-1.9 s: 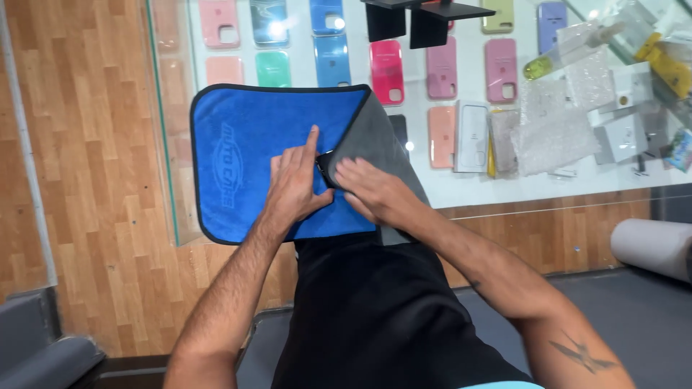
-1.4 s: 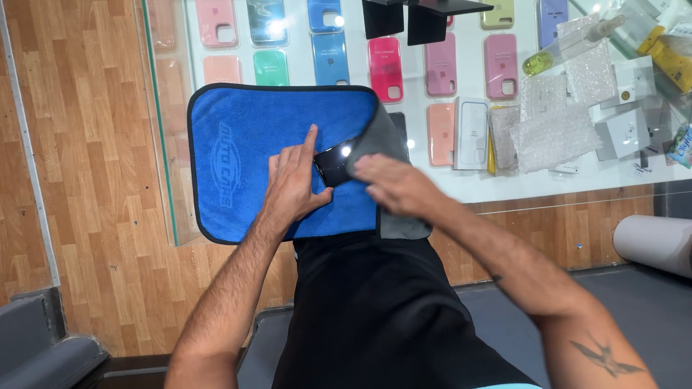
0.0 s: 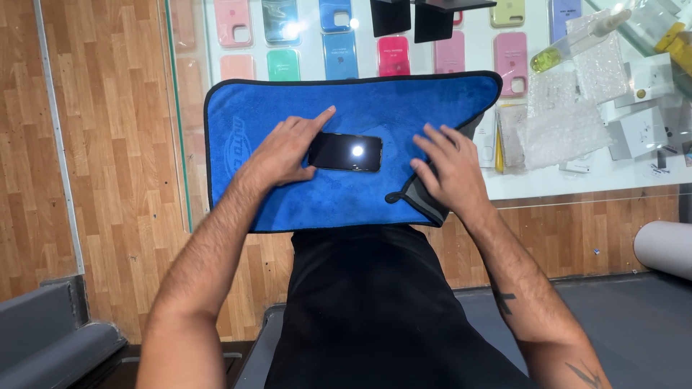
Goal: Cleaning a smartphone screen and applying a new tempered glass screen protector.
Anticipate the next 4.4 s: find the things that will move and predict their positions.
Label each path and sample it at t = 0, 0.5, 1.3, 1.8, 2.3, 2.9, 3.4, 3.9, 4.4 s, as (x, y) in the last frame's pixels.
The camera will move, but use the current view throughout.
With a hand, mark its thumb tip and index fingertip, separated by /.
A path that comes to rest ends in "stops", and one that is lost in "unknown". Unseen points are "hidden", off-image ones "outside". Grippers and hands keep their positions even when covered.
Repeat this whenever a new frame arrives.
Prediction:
black smartphone: (345, 152) (346, 130) (342, 137) (342, 143) (344, 149) (394, 164) hidden hidden hidden
left hand: (311, 170)/(329, 109) (318, 115)/(282, 61) (333, 172)/(310, 138) (331, 188)/(306, 154) (304, 214)/(293, 188) (443, 263)/(443, 244) (671, 358)/(675, 343) outside outside
right hand: (412, 160)/(414, 136) (476, 159)/(487, 163) (372, 171)/(372, 144) (347, 179)/(371, 133) (377, 165)/(356, 110) (538, 285)/(542, 280) (547, 320)/(542, 317) (603, 312)/(598, 310) outside

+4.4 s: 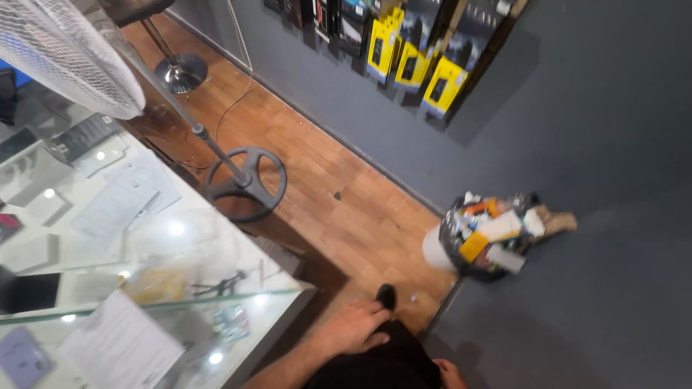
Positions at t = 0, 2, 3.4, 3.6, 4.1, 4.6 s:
left hand: (386, 340)/(390, 317) outside outside outside outside outside
right hand: (431, 364)/(428, 365) (363, 150)/(363, 149) (335, 77)/(335, 86) (335, 77)/(335, 86) (331, 74)/(334, 86) (334, 80)/(336, 90)

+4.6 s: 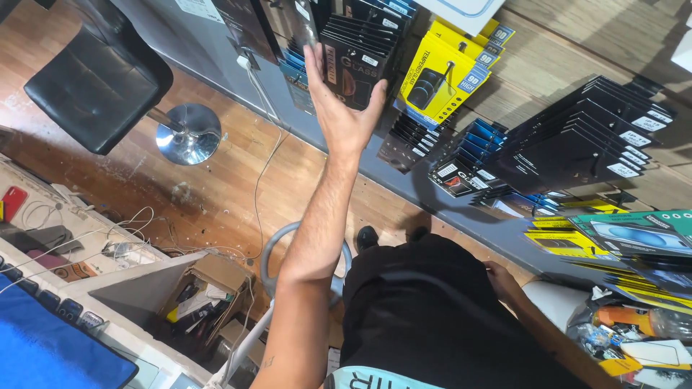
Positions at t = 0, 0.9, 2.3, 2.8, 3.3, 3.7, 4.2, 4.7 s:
stack of black screen protector packages: (355, 59) (364, 45) (363, 46) (352, 58) (350, 63) (350, 65) (352, 61) (357, 56)
left hand: (382, 82)/(304, 51) (392, 60)/(307, 19) (399, 60)/(310, 20) (383, 79)/(314, 19) (381, 85)/(311, 19) (383, 83)/(305, 28) (388, 74)/(311, 30) (393, 69)/(315, 22)

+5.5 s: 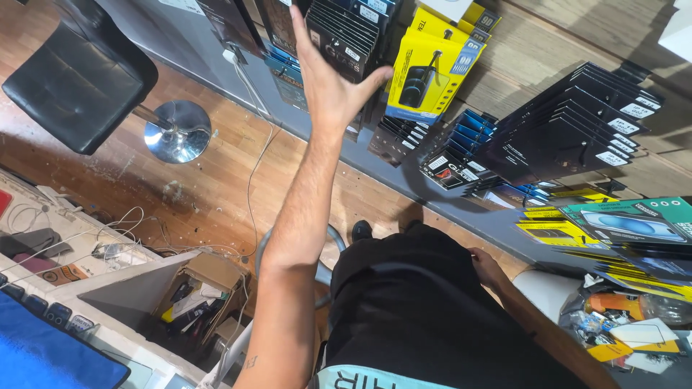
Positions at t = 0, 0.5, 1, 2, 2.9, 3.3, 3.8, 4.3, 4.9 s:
stack of black screen protector packages: (342, 43) (337, 59) (337, 63) hidden hidden hidden hidden hidden hidden
black tempered glass package: hidden (330, 80) (282, 107) outside outside outside outside outside outside
left hand: (394, 69)/(292, 16) (360, 89)/(278, 45) (326, 120)/(238, 99) outside outside outside outside outside outside
right hand: (463, 251)/(462, 253) (461, 250)/(459, 251) (464, 261)/(461, 259) outside outside outside outside outside outside

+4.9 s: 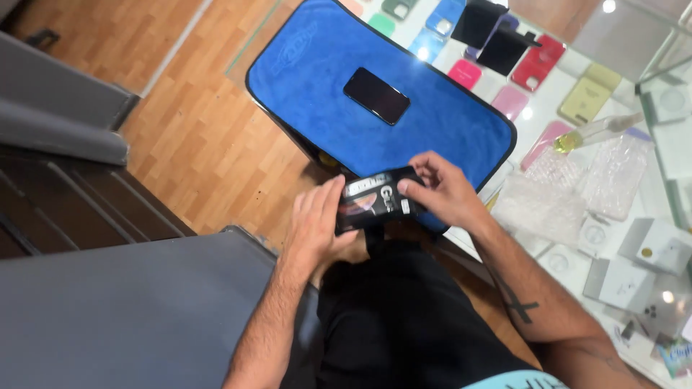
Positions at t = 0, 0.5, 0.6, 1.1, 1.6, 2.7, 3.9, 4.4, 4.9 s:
black tempered glass package: (376, 199) (365, 149) (354, 140) (321, 126) (320, 126) (308, 105) (319, 15) stops
translucent white sleeve: hidden hidden hidden hidden hidden (346, 108) (349, 50) (369, 69) (401, 95)
yellow-backed glass screen protector: hidden hidden hidden hidden hidden (349, 124) (357, 59) (375, 77) (406, 101)
left hand: (355, 230)/(342, 176) (333, 154)/(349, 105) (322, 142)/(340, 94) (285, 116)/(311, 73) (285, 106)/(315, 70) (271, 93)/(306, 53) (317, 60)/(312, 33) (315, 59)/(307, 32) (305, 55)/(301, 30)
right hand: (401, 185)/(406, 171) (391, 136)/(395, 133) (391, 128)/(385, 130) (333, 131)/(340, 125) (328, 126)/(329, 131) (347, 115)/(354, 110) (357, 62)/(363, 68) (377, 80)/(384, 86) (409, 106)/(417, 109)

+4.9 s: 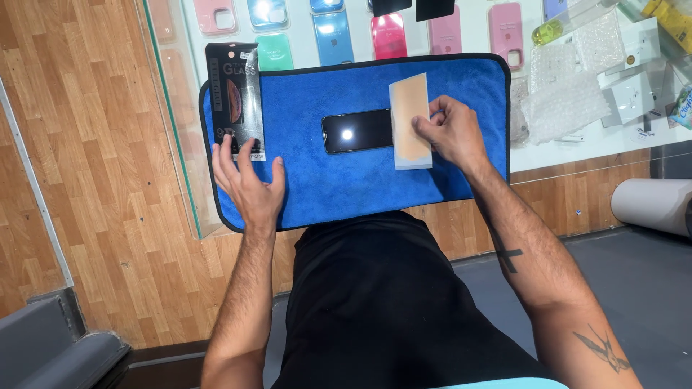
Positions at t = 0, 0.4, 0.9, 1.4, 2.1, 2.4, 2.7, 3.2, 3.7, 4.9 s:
translucent white sleeve: (411, 122) (447, 162) (454, 184) (477, 173) (475, 171) (478, 180) (477, 182) (500, 158) (492, 105) (492, 105)
yellow-backed glass screen protector: (411, 119) (445, 159) (459, 185) (498, 178) (497, 160) (504, 175) (500, 178) (433, 160) (445, 231) (329, 136)
left hand: (277, 159)/(255, 142) (305, 177)/(311, 176) (415, 180)/(417, 177) (494, 176)/(482, 151) (530, 172)/(524, 150) (494, 143)/(492, 137) (481, 167)/(475, 159) (393, 160)/(389, 156) (413, 223)/(413, 221) (261, 192)/(261, 188)
right hand: (421, 123)/(427, 118) (459, 159)/(458, 155) (521, 177)/(515, 153) (491, 205)/(479, 210) (503, 198)/(496, 203) (518, 198)/(514, 206) (516, 198)/(514, 207) (536, 179)/(531, 183) (479, 180)/(468, 176) (342, 134)/(344, 134)

